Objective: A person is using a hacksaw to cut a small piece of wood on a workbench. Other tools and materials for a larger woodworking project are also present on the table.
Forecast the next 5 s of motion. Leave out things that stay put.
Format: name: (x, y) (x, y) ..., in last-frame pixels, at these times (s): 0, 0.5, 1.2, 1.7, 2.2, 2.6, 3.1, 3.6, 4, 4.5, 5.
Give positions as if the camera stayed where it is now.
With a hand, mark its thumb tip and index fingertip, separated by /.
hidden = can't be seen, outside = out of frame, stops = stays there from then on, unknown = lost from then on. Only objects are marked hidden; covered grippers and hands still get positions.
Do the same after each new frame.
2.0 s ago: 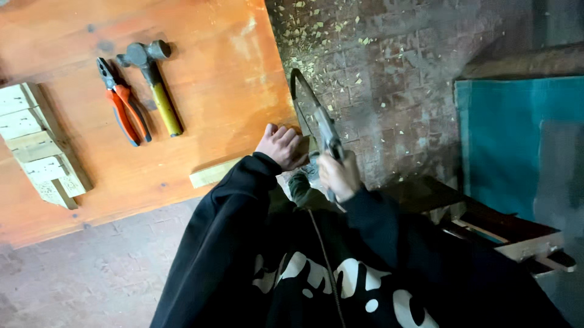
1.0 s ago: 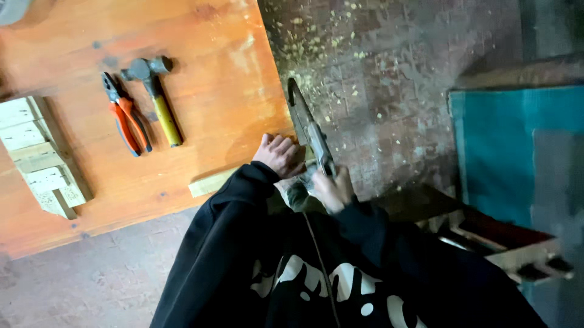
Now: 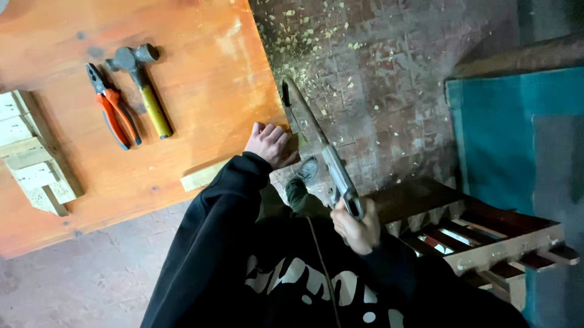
hacksaw with silver handle: (321, 148) (311, 127) (330, 124) (318, 140) (319, 141) (318, 143) (317, 134) (310, 119) (311, 123) (318, 139) (318, 131)
right hand: (331, 208)/(335, 206) (338, 177)/(324, 182) (330, 181)/(333, 181) (323, 204)/(330, 213) (322, 203)/(329, 208) (321, 204)/(327, 211) (320, 193)/(327, 204) (315, 180)/(317, 184) (325, 176)/(330, 183) (305, 178)/(310, 181) (347, 183)/(341, 197)

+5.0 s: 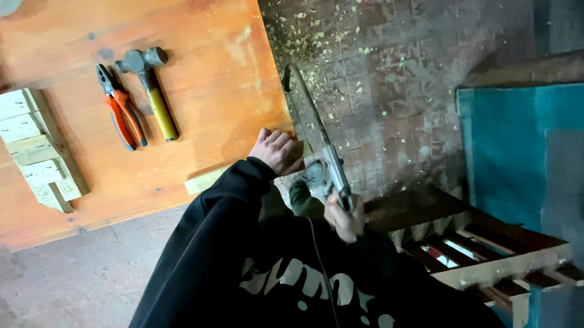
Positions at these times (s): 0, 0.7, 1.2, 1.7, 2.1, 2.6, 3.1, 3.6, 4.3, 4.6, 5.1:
hacksaw with silver handle: (323, 142) (324, 149) (322, 148) (319, 142) (310, 124) (312, 124) (317, 144) (316, 143) (316, 136) (314, 132) (310, 124)
right hand: (350, 197)/(343, 210) (346, 210)/(328, 214) (332, 211)/(333, 219) (325, 199)/(327, 209) (320, 179)/(319, 183) (311, 183)/(319, 190) (320, 204)/(326, 218) (320, 203)/(326, 215) (326, 201)/(328, 207) (318, 190)/(320, 195) (315, 181)/(315, 187)

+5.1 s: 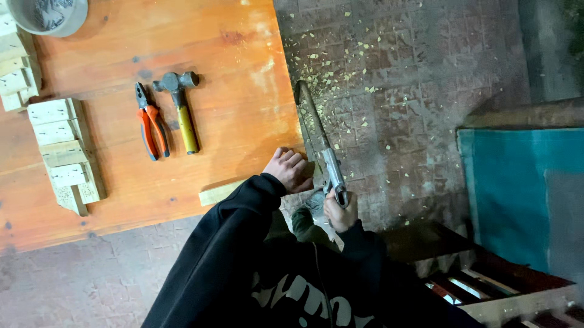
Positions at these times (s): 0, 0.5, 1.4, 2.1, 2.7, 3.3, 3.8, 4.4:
hacksaw with silver handle: (323, 146) (324, 143) (327, 154) (331, 159) (323, 140) (331, 160) (323, 143) (330, 159)
right hand: (325, 199)/(325, 205) (326, 193)/(328, 199) (329, 211)/(331, 214) (333, 214)/(334, 222) (325, 190)/(329, 197) (332, 218)/(334, 225) (330, 193)/(336, 200) (331, 216)/(336, 229)

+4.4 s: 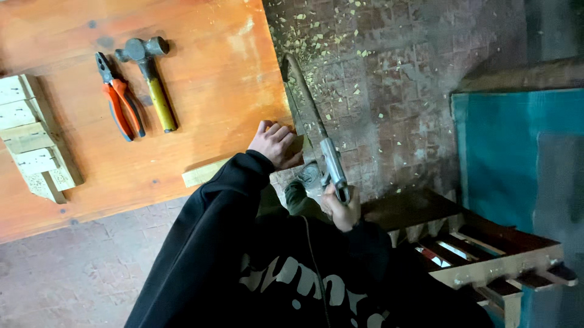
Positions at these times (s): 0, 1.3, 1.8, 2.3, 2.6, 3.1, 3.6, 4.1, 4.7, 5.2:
hacksaw with silver handle: (319, 132) (318, 129) (310, 113) (316, 123) (317, 127) (311, 122) (306, 110) (312, 122) (307, 114) (315, 126)
right hand: (322, 192)/(327, 205) (321, 186)/(325, 199) (313, 163)/(319, 177) (318, 177)/(326, 192) (320, 186)/(327, 198) (313, 175)/(321, 187) (308, 153)/(314, 164) (314, 169)/(323, 181) (309, 161)/(318, 172) (317, 173)/(326, 188)

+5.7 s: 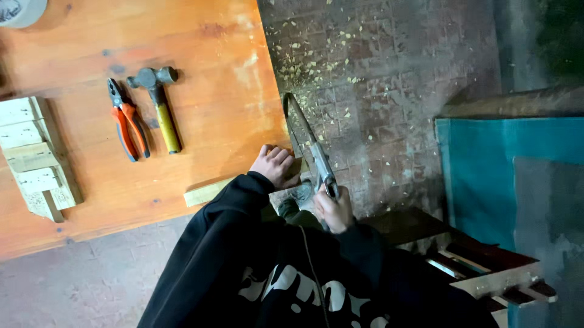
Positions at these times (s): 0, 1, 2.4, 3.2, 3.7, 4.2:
hacksaw with silver handle: (313, 148) (314, 150) (307, 141) (304, 136) (305, 136) (311, 148)
right hand: (314, 195)/(321, 208) (312, 196)/(320, 208) (306, 176)/(309, 188) (304, 168)/(308, 182) (306, 172)/(308, 184) (311, 187)/(315, 198)

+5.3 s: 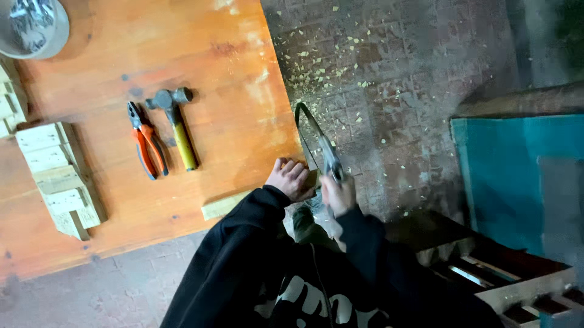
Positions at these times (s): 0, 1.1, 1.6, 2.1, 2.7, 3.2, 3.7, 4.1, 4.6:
hacksaw with silver handle: (321, 144) (321, 147) (316, 140) (335, 170) (326, 154) (319, 146) (330, 157) (327, 155) (326, 150)
right hand: (324, 181)/(326, 193) (323, 183)/(327, 195) (318, 172)/(323, 185) (337, 213)/(346, 228) (328, 195)/(335, 207) (317, 175)/(323, 186) (333, 194)/(341, 208) (328, 196)/(333, 202) (329, 199)/(333, 207)

